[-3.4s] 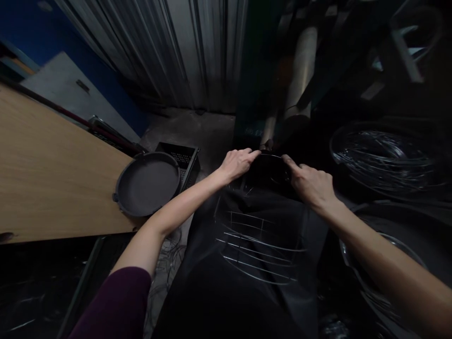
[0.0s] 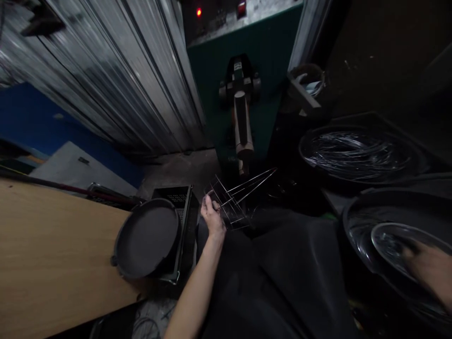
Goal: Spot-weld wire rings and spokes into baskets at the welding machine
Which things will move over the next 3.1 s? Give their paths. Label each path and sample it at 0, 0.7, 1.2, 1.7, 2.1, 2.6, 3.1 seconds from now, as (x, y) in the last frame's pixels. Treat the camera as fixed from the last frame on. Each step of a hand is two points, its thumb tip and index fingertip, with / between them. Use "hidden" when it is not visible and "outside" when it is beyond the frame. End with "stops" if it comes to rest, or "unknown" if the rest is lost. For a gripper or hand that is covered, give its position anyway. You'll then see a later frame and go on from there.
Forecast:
wire basket frame: (237, 198) (228, 196) (228, 195) (229, 194) (228, 194) (229, 194) (226, 190)
short wire piece: hidden (255, 187) (248, 182) (248, 180) (247, 179) hidden hidden
left hand: (208, 194)/(212, 191) (202, 195)/(209, 193) (202, 194)/(209, 193) (204, 193)/(211, 191) (203, 190)/(210, 190) (203, 188)/(209, 189) (200, 183)/(206, 184)
right hand: (369, 228)/(375, 234) (254, 187)/(257, 187) (248, 184)/(253, 185) (246, 182)/(253, 184) (245, 180)/(251, 181) (256, 186)/(261, 187) (259, 190)/(264, 191)

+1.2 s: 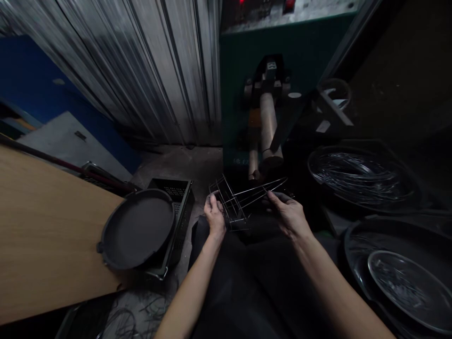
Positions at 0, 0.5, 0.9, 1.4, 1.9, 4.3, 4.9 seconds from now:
wire basket frame: (240, 199) (240, 198) (239, 198) (240, 198) (237, 193) (249, 206) (239, 203)
left hand: (213, 194)/(218, 193) (214, 192)/(219, 191) (214, 189)/(219, 190) (214, 187)/(218, 189) (211, 181)/(216, 183) (217, 200)/(221, 203) (212, 195)/(217, 200)
right hand: (267, 192)/(268, 194) (263, 189)/(268, 192) (261, 186)/(266, 189) (272, 195)/(276, 197) (275, 201)/(279, 202) unknown

